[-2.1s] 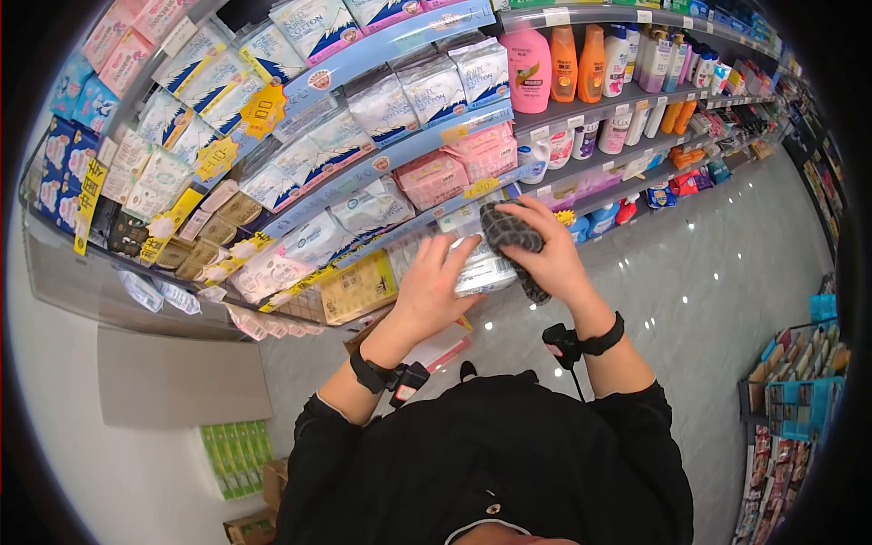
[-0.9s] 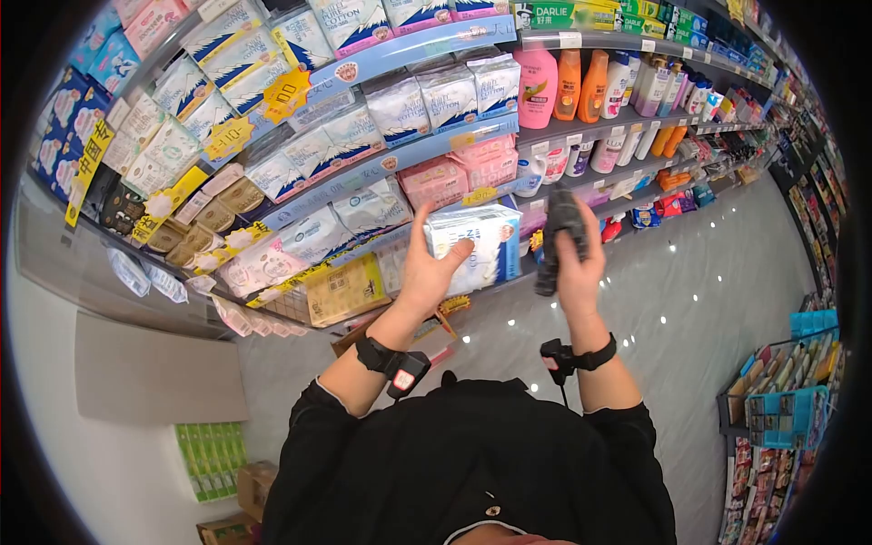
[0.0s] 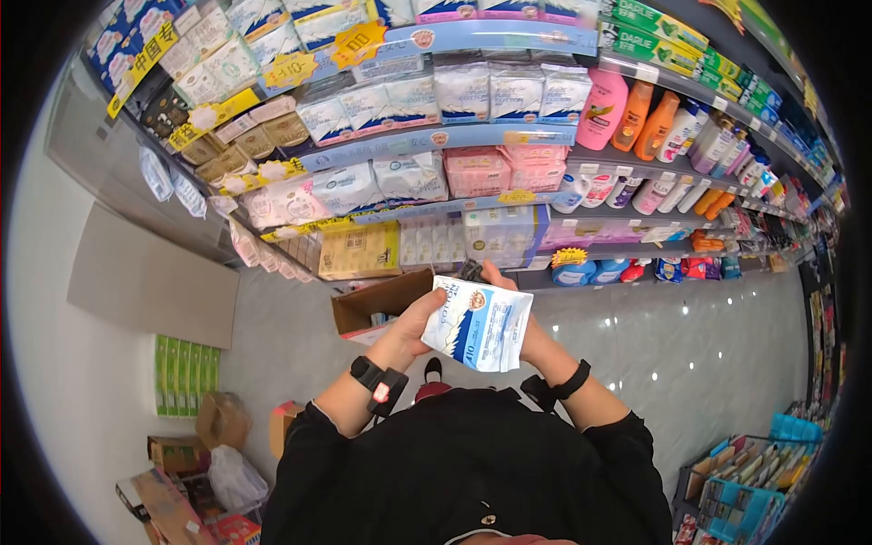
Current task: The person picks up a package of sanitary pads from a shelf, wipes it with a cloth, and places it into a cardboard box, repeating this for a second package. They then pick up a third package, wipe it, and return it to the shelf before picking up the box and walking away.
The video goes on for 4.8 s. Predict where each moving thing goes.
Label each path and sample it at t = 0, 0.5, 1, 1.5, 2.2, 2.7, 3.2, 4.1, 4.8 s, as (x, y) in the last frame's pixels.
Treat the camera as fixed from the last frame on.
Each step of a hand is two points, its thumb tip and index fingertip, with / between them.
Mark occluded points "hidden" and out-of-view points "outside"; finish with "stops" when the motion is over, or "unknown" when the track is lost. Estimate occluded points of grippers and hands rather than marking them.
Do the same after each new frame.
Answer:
dark gray checked cloth: (471, 272) (394, 205) (394, 192) (374, 233) (386, 242) (416, 223) (441, 159) (488, 141) (472, 132)
white and blue sanitary pad pack: (477, 323) (424, 250) (444, 186) (468, 80) (493, 79) (482, 77) (497, 83) (528, 90) (532, 83)
left hand: (441, 291)/(468, 289) (396, 235)/(398, 216) (382, 192)/(401, 189) (355, 224)/(364, 223) (369, 225)/(376, 226) (419, 203)/(414, 209) (449, 151)/(428, 108) (504, 141)/(480, 85) (479, 114)/(468, 71)
right hand: (472, 326)/(486, 266) (468, 263)/(472, 236) (463, 173)/(473, 175) (496, 57)/(498, 82) (525, 62)/(518, 78) (511, 56)/(508, 73) (534, 71)/(523, 86) (564, 81)/(558, 94) (567, 74)/(558, 83)

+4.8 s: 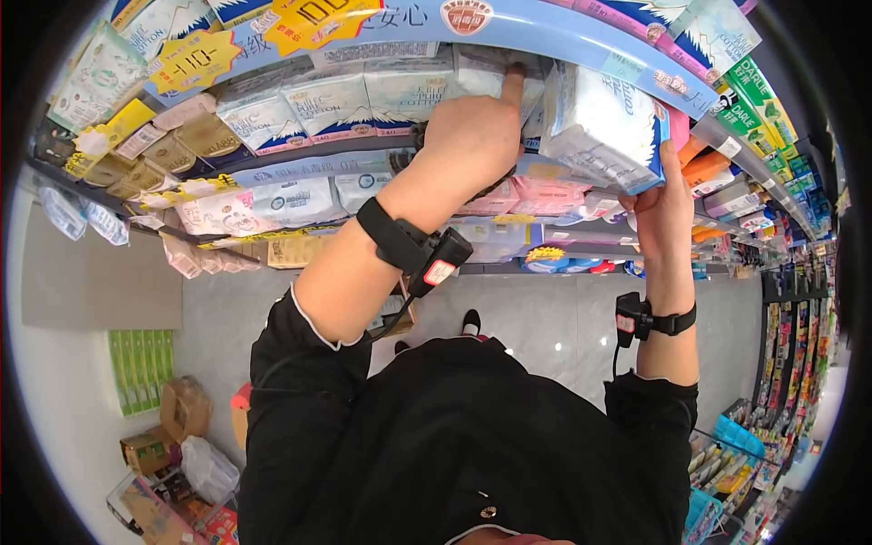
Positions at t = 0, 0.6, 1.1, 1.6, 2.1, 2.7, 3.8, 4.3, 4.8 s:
dark gray checked cloth: (499, 177) (490, 186) (477, 187) (469, 194) (460, 205) (397, 162) stops
white and blue sanitary pad pack: (606, 127) (579, 114) (537, 96) (535, 91) (488, 51) (457, 55) (485, 43) (487, 35) (494, 29)
left hand: (514, 149)/(511, 74) (524, 151)/(504, 71) (499, 159)/(464, 144) (496, 159)/(461, 146) (485, 164)/(462, 85) (470, 145)/(462, 81) (485, 158)/(465, 82) (467, 146)/(462, 85) (482, 159)/(463, 80)
right hand: (667, 144)/(642, 141) (650, 113)/(621, 116) (610, 84)/(582, 95) (560, 111)/(593, 107) (524, 51)/(554, 58) (478, 123)/(487, 75) (485, 46)/(496, 23) (491, 23)/(497, 5) (514, 6)/outside

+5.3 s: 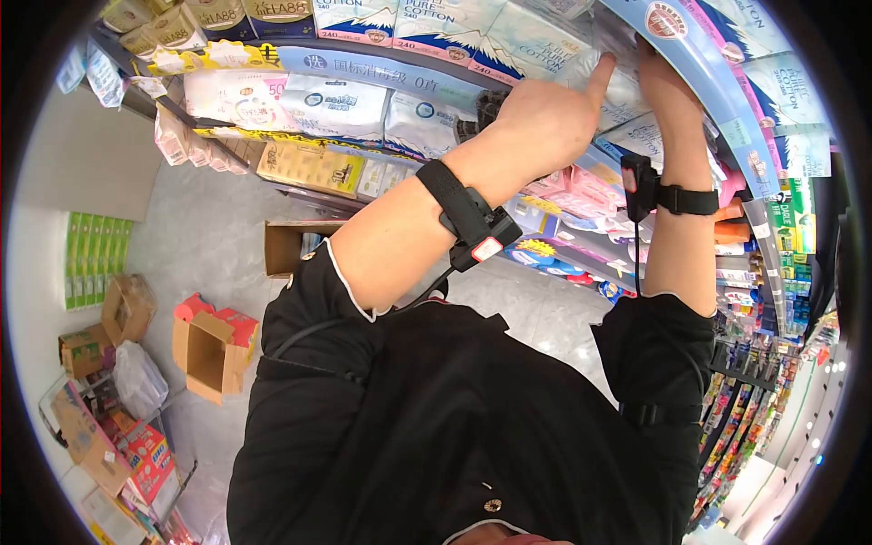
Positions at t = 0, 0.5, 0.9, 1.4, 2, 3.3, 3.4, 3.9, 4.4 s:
dark gray checked cloth: (488, 110) (479, 123) (363, 260) (450, 299) (496, 376) (484, 361) (489, 360) (555, 316) (561, 398)
white and blue sanitary pad pack: hidden hidden hidden hidden hidden (336, 254) (328, 258) (407, 311) (571, 346)
left hand: (577, 141)/(597, 60) (577, 174)/(609, 85) (368, 240)/(354, 230) (359, 254)/(354, 252) (340, 250)/(337, 240) (339, 253)/(331, 242) (328, 263)/(320, 246) (380, 333)/(390, 309) (554, 368)/(571, 343)
right hand: (637, 34)/(649, 27) (617, 26)/(635, 15) (540, 213)/(556, 157) (448, 310)/(449, 298) (493, 382)/(501, 376) (481, 367)/(497, 360) (487, 367)/(501, 358) (556, 329)/(557, 315) (554, 406)/(566, 407)

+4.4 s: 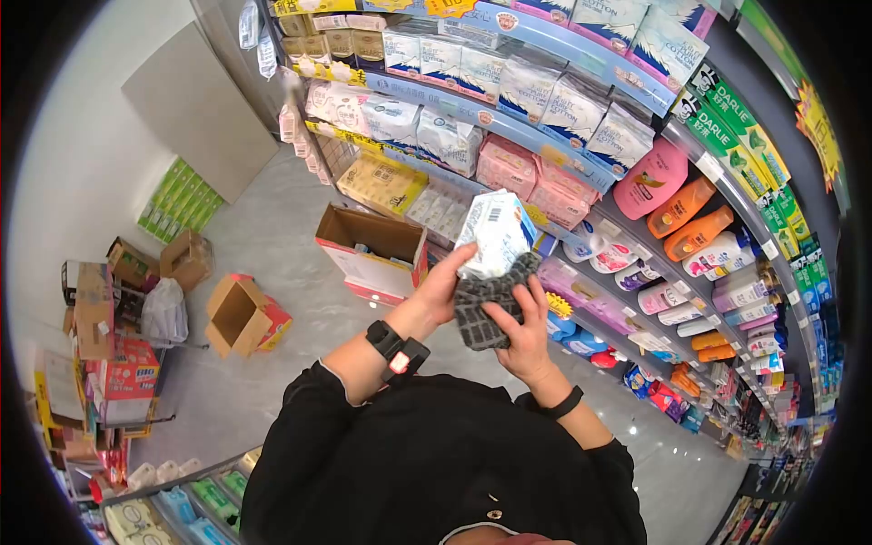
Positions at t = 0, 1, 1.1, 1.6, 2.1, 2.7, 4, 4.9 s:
dark gray checked cloth: (490, 302) (536, 258) (538, 268) (556, 268) (543, 257) (587, 276) (577, 274) (606, 263)
white and blue sanitary pad pack: (495, 236) (499, 220) (509, 233) (501, 232) (509, 291) (536, 261) (513, 279) (518, 211)
left hand: (473, 243)/(501, 246) (486, 261)/(477, 185) (485, 261)/(485, 198) (500, 245)/(494, 222) (484, 309)/(503, 258) (530, 253)/(531, 228) (509, 272)/(535, 246) (506, 240)/(501, 163)
right hand: (490, 329)/(490, 301) (553, 254)/(533, 243) (551, 255)/(530, 243) (544, 267)/(542, 262) (543, 265)/(545, 252) (578, 276)/(580, 260) (576, 257)/(557, 244) (600, 266)/(608, 251)

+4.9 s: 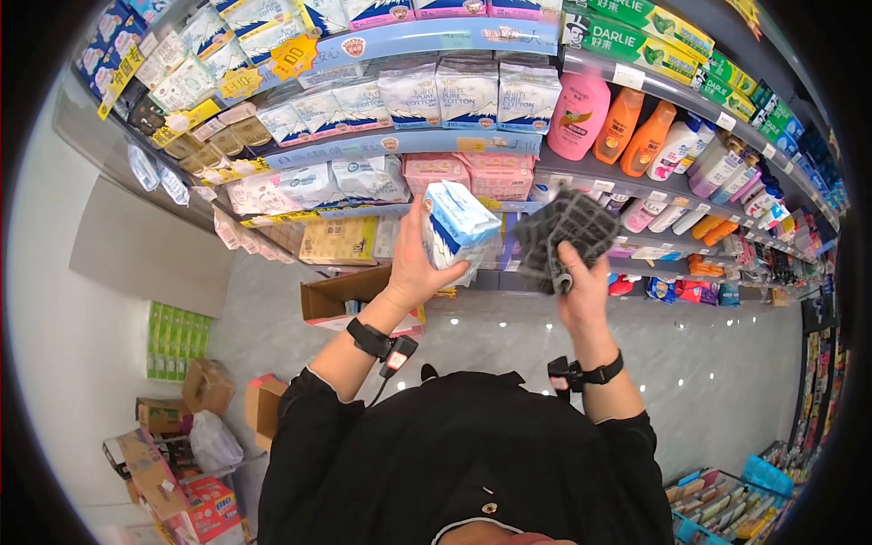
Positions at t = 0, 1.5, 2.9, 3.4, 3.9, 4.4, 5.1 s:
dark gray checked cloth: (565, 238) (643, 306) (511, 291) (430, 287) (472, 292) (541, 247) (545, 235)
white and blue sanitary pad pack: (458, 230) (603, 338) (446, 245) (360, 235) (367, 169) (412, 113) (417, 88)
left hand: (461, 261)/(417, 194) (583, 354)/(622, 294) (437, 247)/(435, 230) (328, 231)/(359, 225) (346, 175)/(368, 163) (388, 112)/(411, 118) (400, 90)/(414, 98)
right hand: (560, 246)/(563, 223) (637, 318)/(642, 298) (524, 271)/(498, 261) (436, 279)/(433, 267) (476, 284)/(476, 278) (546, 239)/(538, 235) (550, 226)/(541, 223)

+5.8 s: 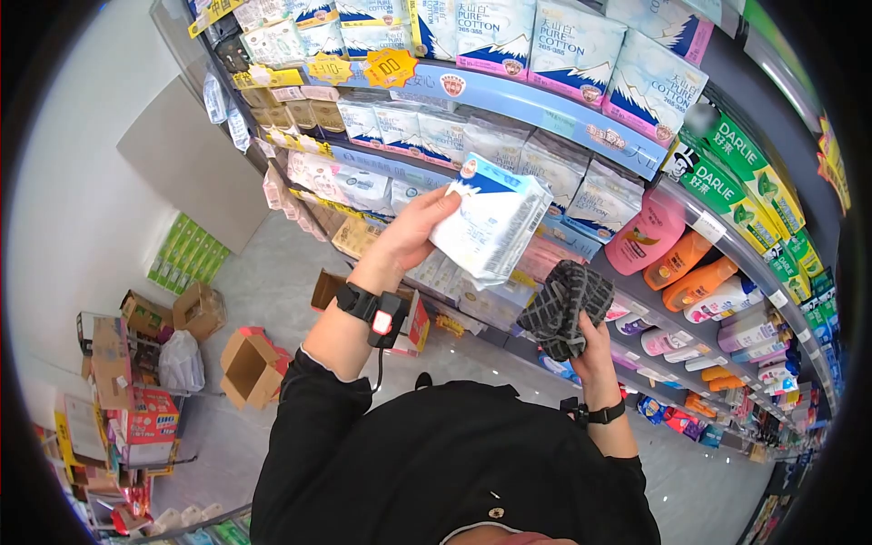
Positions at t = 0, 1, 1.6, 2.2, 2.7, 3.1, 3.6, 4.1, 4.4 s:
dark gray checked cloth: (567, 308) (532, 332) (594, 281) (577, 301) (585, 313) (599, 323) (602, 328) (582, 319) hidden
white and blue sanitary pad pack: (489, 219) (568, 272) (543, 247) (492, 158) (499, 156) (508, 143) (503, 128) (511, 121) (502, 119)
left hand: (455, 193)/(475, 194) (525, 300)/(541, 266) (537, 316)/(513, 211) (464, 150)/(492, 147) (483, 150)/(502, 156) (486, 128)/(502, 136) (510, 132)/(494, 151) (514, 178)/(498, 129) (507, 167)/(471, 125)
right hand: (579, 313)/(570, 296) (577, 286)/(554, 267) (562, 288)/(573, 267) (555, 321)/(569, 290) (563, 331)/(574, 304) (577, 342)/(585, 311) (582, 344)/(590, 322) (567, 334)/(576, 312) unknown

